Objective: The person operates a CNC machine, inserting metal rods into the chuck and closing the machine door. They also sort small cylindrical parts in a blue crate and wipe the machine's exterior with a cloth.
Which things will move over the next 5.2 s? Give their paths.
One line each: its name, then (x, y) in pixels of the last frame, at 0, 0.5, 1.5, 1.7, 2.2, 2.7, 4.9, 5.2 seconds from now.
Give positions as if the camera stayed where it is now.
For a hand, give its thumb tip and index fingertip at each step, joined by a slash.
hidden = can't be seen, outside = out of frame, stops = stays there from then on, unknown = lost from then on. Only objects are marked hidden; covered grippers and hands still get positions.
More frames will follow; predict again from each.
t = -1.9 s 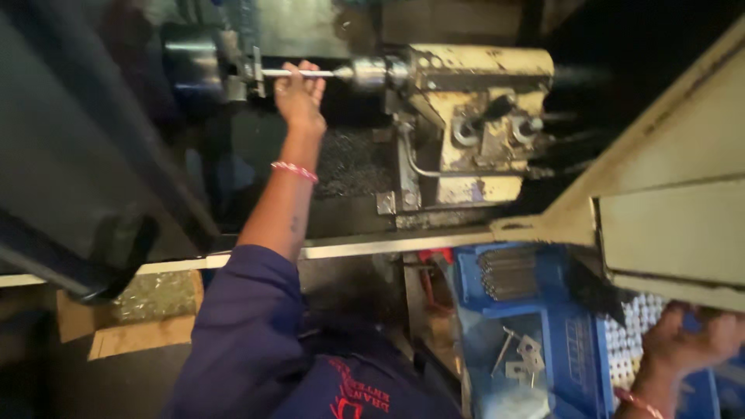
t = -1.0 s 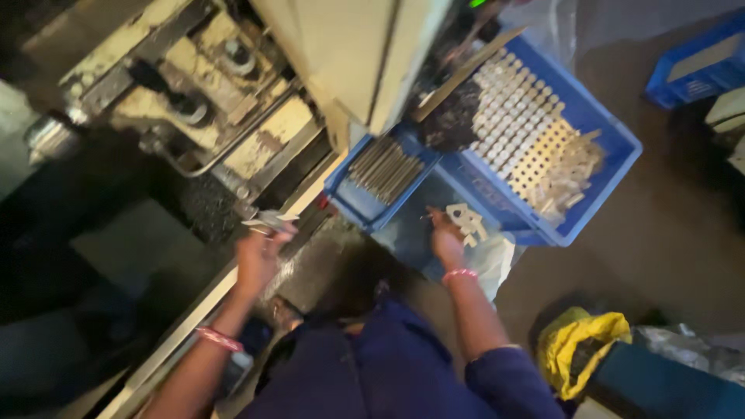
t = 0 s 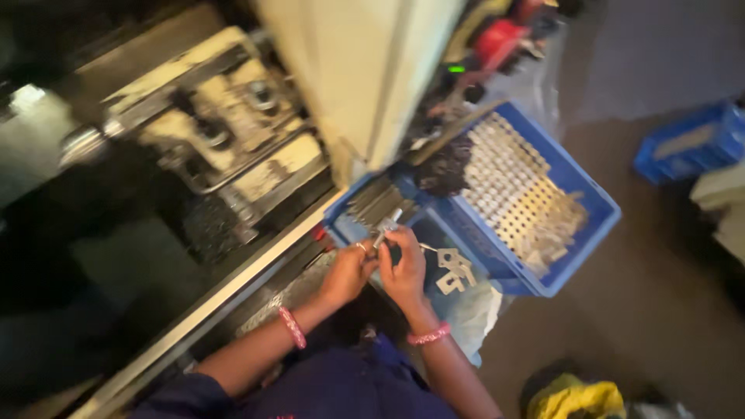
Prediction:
dark metal rod: (380, 237) (151, 214) (63, 190) (65, 188) (59, 183) (62, 181) hidden hidden
small metal drive clamp: (389, 223) (116, 202) (23, 204) (24, 202) (19, 204) (21, 207) hidden hidden
dark gray sliding machine door: outside outside outside outside outside outside hidden (104, 282)
left hand: (375, 264)/(379, 255) (185, 218)/(180, 215) (87, 166)/(80, 164) (88, 169)/(81, 166) (75, 161)/(83, 164) (72, 162)/(68, 162) unknown
right hand: (382, 244)/(388, 233) (417, 138)/(429, 135) (436, 149)/(440, 148) (440, 146)/(446, 146) (447, 151)/(450, 150) (459, 137)/(469, 147) (423, 251)/(435, 232) (420, 260)/(434, 245)

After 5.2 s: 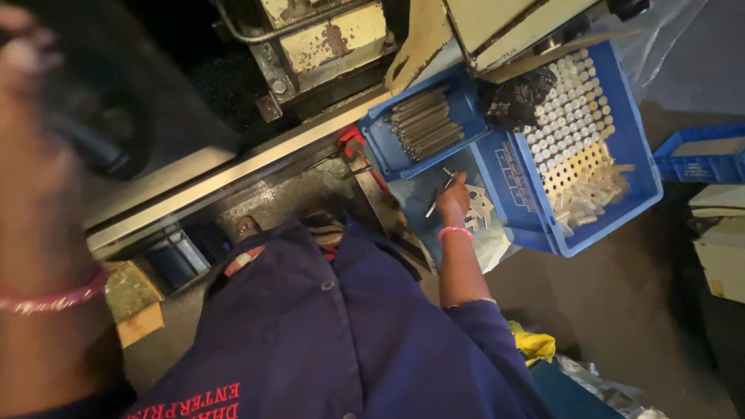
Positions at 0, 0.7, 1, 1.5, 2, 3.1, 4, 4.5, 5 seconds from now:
shiny machined metal rod: (439, 199) (439, 187) (401, 185) (402, 194) (467, 190) hidden hidden hidden hidden
dark gray sliding machine door: (99, 116) (148, 84) (185, 71) stops
left hand: (38, 72)/(30, 41) (343, 128)/(293, 46) (386, 200)/(393, 167) (384, 201)/(373, 189) (386, 190)/(382, 181) (392, 188)/(390, 185) (304, 171)/(298, 168) (285, 157)/(279, 154) (315, 152)/(306, 145)
right hand: (440, 189)/(459, 177) (428, 187)/(441, 166) (411, 179)/(419, 175) (419, 188)/(421, 184) (484, 192)/(486, 190) (566, 166)/(565, 162) (404, 132)/(417, 114) (410, 122)/(424, 104) (434, 110)/(436, 108)

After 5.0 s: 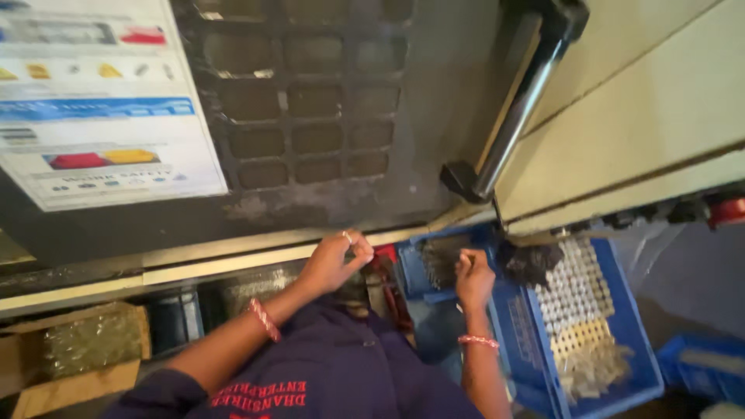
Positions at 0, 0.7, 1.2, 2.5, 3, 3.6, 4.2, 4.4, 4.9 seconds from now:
dark metal rod: (462, 263) (415, 287) (423, 312) (486, 327) (483, 325) (480, 321) (480, 321) (476, 318) (469, 325)
left hand: (373, 259)/(367, 252) (410, 308)/(381, 273) (414, 338)/(391, 300) (371, 251)/(354, 243) (348, 245)/(332, 242) (347, 247)/(333, 244) (283, 278)/(272, 280) (262, 287)/(250, 291) (125, 314)/(111, 323)
right hand: (463, 252)/(464, 251) (458, 287)/(448, 284) (467, 309)/(457, 306) (496, 319)/(496, 320) (493, 309)/(494, 309) (491, 310)/(490, 306) (488, 321)/(488, 311) (488, 320)/(483, 309) (474, 321)/(472, 317)

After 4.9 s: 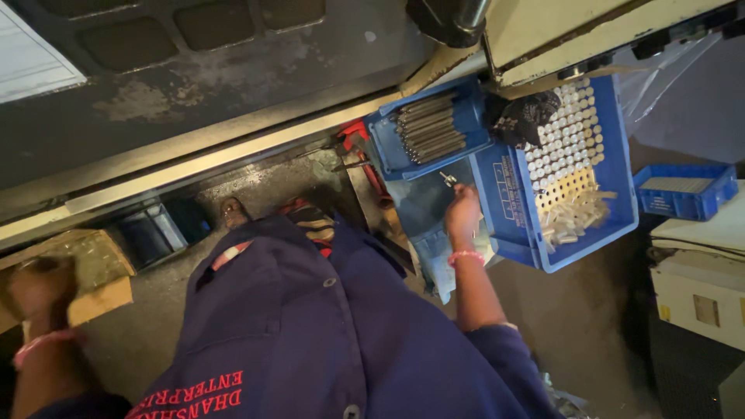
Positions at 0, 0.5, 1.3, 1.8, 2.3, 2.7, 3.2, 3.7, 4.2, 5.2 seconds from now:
dark metal rod: (454, 196) (430, 206) (423, 227) hidden hidden hidden hidden hidden hidden hidden
black cloth: (523, 119) (523, 119) (419, 125) (380, 126) (325, 123) (289, 125) outside outside hidden outside
left hand: (75, 245)/(66, 255) (140, 227)/(137, 229) (341, 198)/(350, 141) (332, 207)/(353, 176) (291, 212)/(282, 198) (251, 231)/(243, 196) (94, 142)/(83, 104) (242, 132)/(252, 90) unknown
right hand: (460, 191)/(457, 187) (430, 195)/(438, 186) (444, 199)/(474, 166) (408, 148)/(376, 120) (328, 127)/(319, 100) (284, 127)/(274, 105) unknown

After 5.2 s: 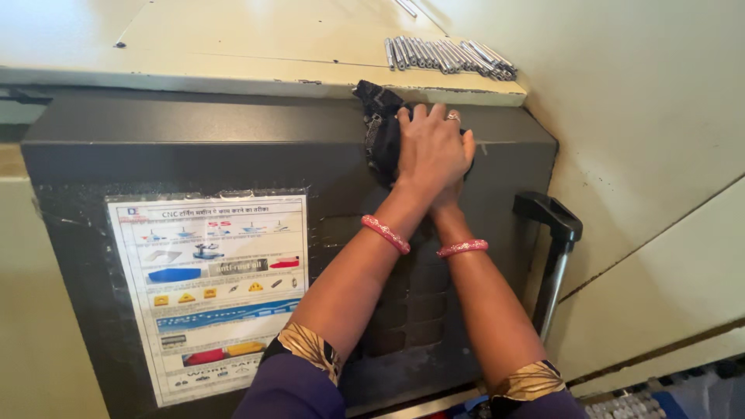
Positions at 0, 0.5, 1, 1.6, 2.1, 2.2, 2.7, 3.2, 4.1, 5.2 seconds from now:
left hand: (469, 133)/(452, 120) (474, 138)/(456, 127) (476, 142)/(458, 129) (471, 141)/(455, 129) (466, 138)/(452, 129) (466, 138)/(451, 129) (462, 133)/(448, 124) (462, 130)/(449, 128) (463, 138)/(449, 130) (454, 122)/(441, 115)
right hand: (403, 163)/(426, 134) (409, 166)/(428, 138) (417, 158)/(425, 132) (424, 151)/(428, 131) (431, 150)/(442, 134) (429, 150)/(441, 134) (420, 149)/(430, 132) (421, 147)/(426, 133) (430, 145)/(427, 134) (397, 163)/(414, 130)

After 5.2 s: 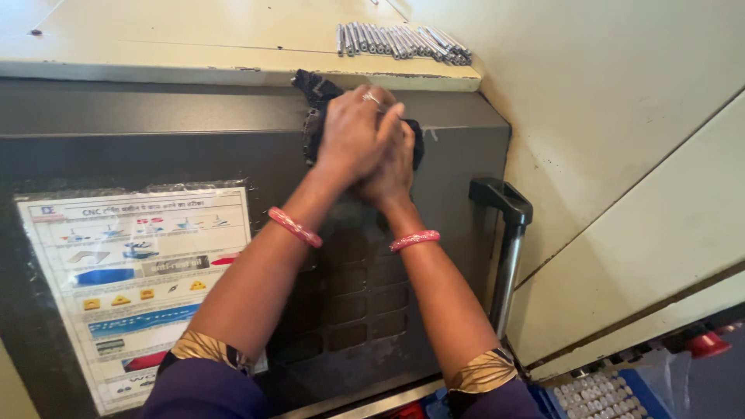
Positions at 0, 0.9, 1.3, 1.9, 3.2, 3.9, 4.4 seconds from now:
black cloth: (352, 128) (350, 134) (350, 136) (366, 195) (496, 395) outside outside
left hand: (398, 108)/(386, 101) (377, 96)/(373, 91) (376, 117)/(379, 104) (390, 212)/(400, 176) (334, 405)/(342, 384) (334, 417)/(340, 398) (355, 416)/(379, 399)
right hand: (347, 152)/(362, 118) (346, 149)/(366, 109) (342, 158)/(371, 111) (359, 222)/(379, 178) (491, 387)/(477, 379) outside outside/(435, 401)

